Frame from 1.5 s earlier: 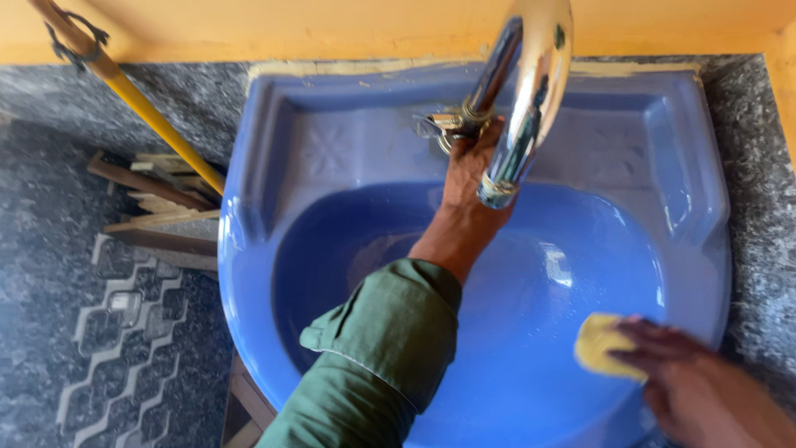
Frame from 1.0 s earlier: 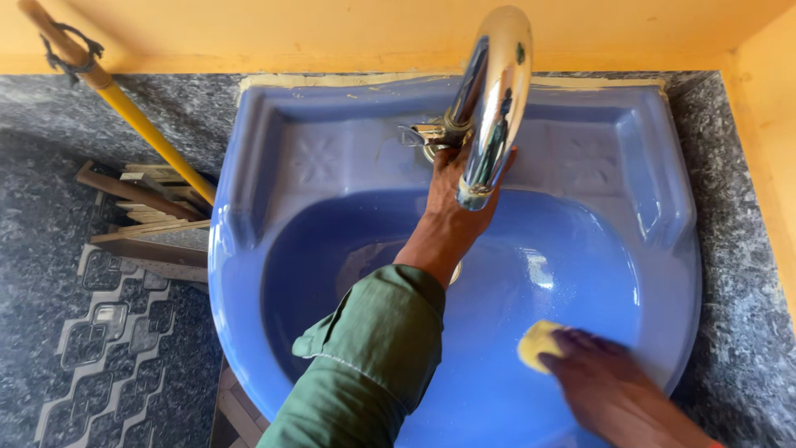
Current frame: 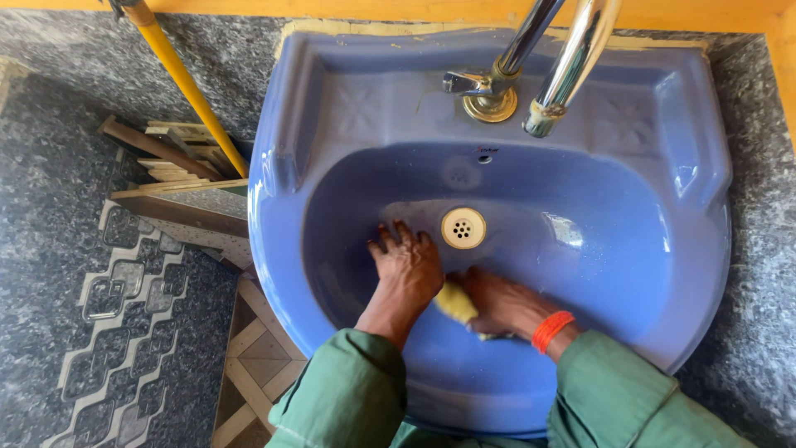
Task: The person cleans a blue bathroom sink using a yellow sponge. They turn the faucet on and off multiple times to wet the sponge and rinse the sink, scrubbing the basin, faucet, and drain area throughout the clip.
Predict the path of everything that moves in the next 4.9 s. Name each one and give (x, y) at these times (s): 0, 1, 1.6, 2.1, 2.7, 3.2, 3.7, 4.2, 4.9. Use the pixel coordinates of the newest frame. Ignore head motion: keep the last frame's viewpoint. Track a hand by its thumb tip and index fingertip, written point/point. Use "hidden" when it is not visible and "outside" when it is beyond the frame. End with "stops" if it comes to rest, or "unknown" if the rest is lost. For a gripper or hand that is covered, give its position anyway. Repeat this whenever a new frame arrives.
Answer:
yellow sponge: (456, 302) (485, 303) (459, 355) (462, 370) (566, 350) (528, 330) (450, 271) (375, 211) (392, 215)
left hand: (434, 267)/(416, 235) (415, 300)/(404, 275) (412, 303)/(402, 280) (409, 299)/(401, 282) (410, 302)/(403, 284) (410, 299)/(402, 282) (412, 296)/(407, 265) (385, 251)/(375, 218) (376, 198)/(371, 172)
right hand: (473, 320)/(452, 284) (497, 322)/(478, 300) (478, 369)/(448, 346) (491, 369)/(466, 354) (589, 353)/(565, 343) (548, 331)/(527, 321) (480, 286)/(457, 268) (380, 241)/(379, 219) (368, 211)/(381, 190)

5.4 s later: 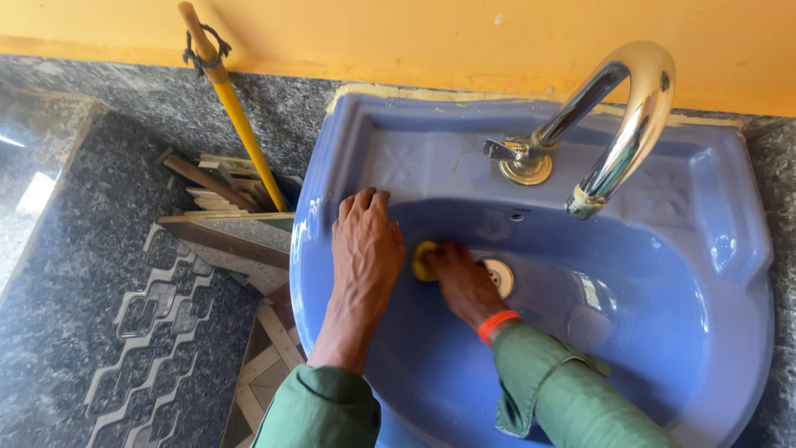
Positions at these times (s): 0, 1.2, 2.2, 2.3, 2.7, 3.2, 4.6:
yellow sponge: (427, 261) (438, 162) (428, 168) (411, 164) (422, 152) (408, 139) (355, 109)
left hand: (391, 225)/(383, 192) (384, 224)/(376, 179) (415, 193)/(436, 158) (403, 178)/(412, 151) (447, 167)/(448, 135) (421, 157)/(426, 129) (330, 126)/(340, 85)
right hand: (447, 275)/(431, 253) (444, 189)/(429, 164) (557, 205)/(558, 180) (575, 201)/(579, 180) (565, 196)/(582, 179) (565, 191)/(574, 177) (555, 198)/(572, 167)

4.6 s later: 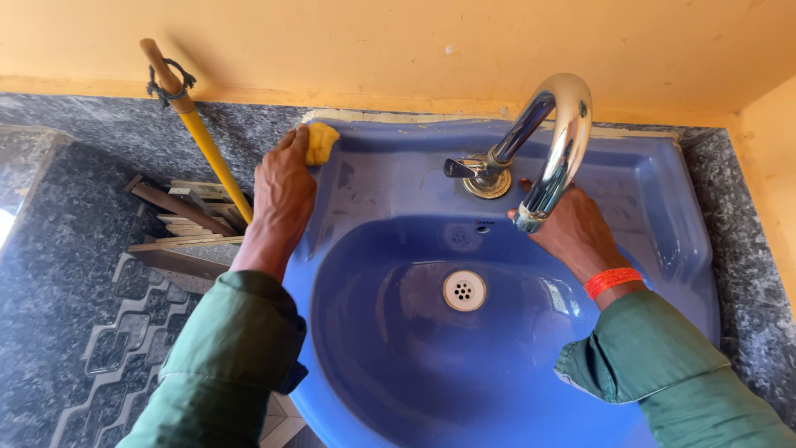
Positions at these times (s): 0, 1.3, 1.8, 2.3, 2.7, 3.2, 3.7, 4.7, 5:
yellow sponge: (318, 143) (306, 307) (305, 323) (449, 438) (448, 433) (483, 435) (576, 423) (523, 394) (545, 412)
left hand: (294, 161)/(303, 122) (339, 317)/(335, 277) (339, 333)/(332, 291) outside/(471, 442) outside/(465, 432) outside/(500, 439) (592, 437)/(573, 411) outside/(431, 408) outside/(431, 399)
right hand: (513, 217)/(526, 186) (521, 215)/(523, 193) (508, 222)/(527, 210) (510, 219)/(525, 204) (510, 220)/(523, 202) (509, 218)/(519, 198) (506, 219)/(520, 199) (554, 413)/(511, 388) (578, 408)/(528, 400)

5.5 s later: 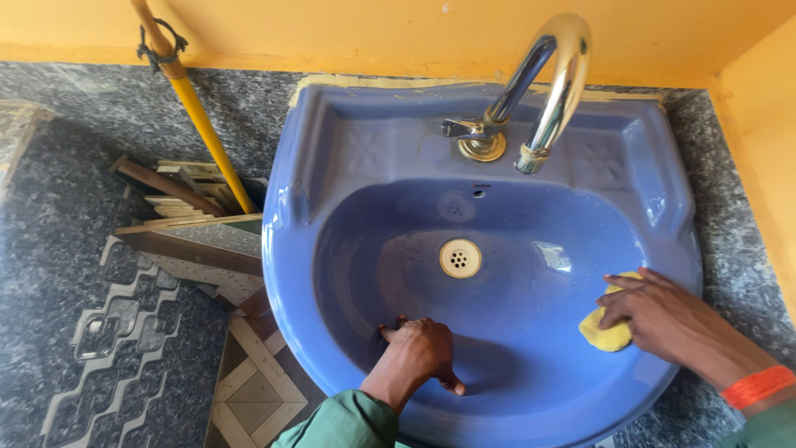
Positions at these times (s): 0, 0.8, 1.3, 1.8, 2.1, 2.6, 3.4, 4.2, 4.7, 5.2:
yellow sponge: (608, 324) (640, 314) (657, 254) (659, 247) (661, 241) (661, 190) (635, 140) (575, 140) (555, 157) (525, 188)
right hand: (635, 323)/(600, 330) (637, 334)/(637, 312) (664, 277)/(659, 257) (672, 268)/(666, 248) (671, 263)/(666, 243) (673, 211)/(663, 194) (629, 162)/(640, 150) (573, 172)/(579, 138) (582, 187)/(568, 156) (561, 201)/(540, 174)

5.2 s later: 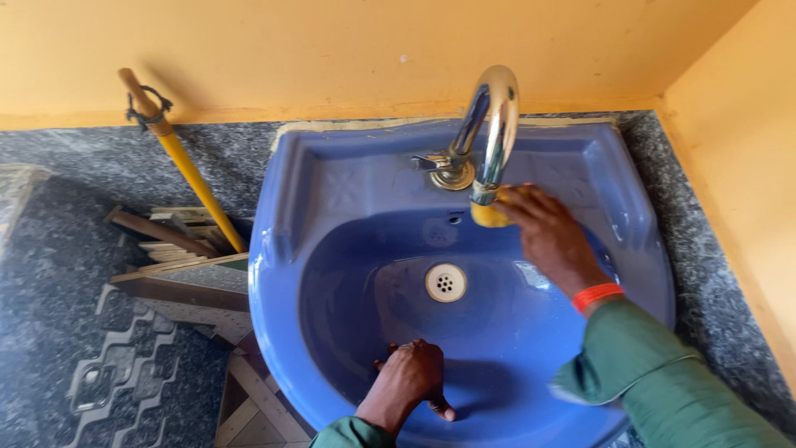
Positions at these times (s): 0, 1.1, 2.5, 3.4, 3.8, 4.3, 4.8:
yellow sponge: (491, 212) (491, 366) (503, 277) hidden hidden hidden (475, 233)
right hand: (526, 222)/(503, 198) (524, 367)/(489, 359) (477, 264)/(484, 277) (442, 204)/(474, 235) (435, 200)/(444, 209) (437, 204)/(454, 229) (447, 242)/(465, 237)

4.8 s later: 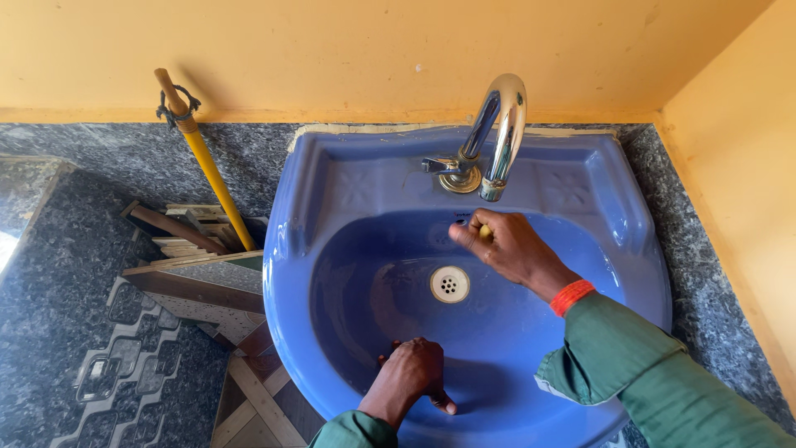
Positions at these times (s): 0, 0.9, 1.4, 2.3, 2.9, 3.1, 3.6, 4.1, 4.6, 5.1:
yellow sponge: (485, 231) (516, 225) (485, 229) (467, 232) (466, 246) (458, 250) (459, 250) (483, 248) (509, 229) (516, 227)
chrome faucet handle: (438, 165) (443, 165) (453, 172) (448, 169) stops
left hand: (452, 415)/(416, 385) (453, 168)/(440, 152) (450, 152)/(440, 170) (455, 143)/(427, 181) (457, 146)/(424, 187) (458, 148)/(425, 189) (451, 138)/(432, 165) (452, 161)/(444, 169) (452, 161)/(438, 169) (453, 163)/(445, 169)
right hand: (459, 239)/(475, 236) (519, 234)/(526, 219) (489, 216)/(475, 208) (482, 228)/(471, 203) (472, 221)/(458, 225) (454, 247)/(456, 225) (452, 266)/(444, 236) (478, 267)/(476, 234) (520, 230)/(497, 213) (519, 236)/(514, 209)

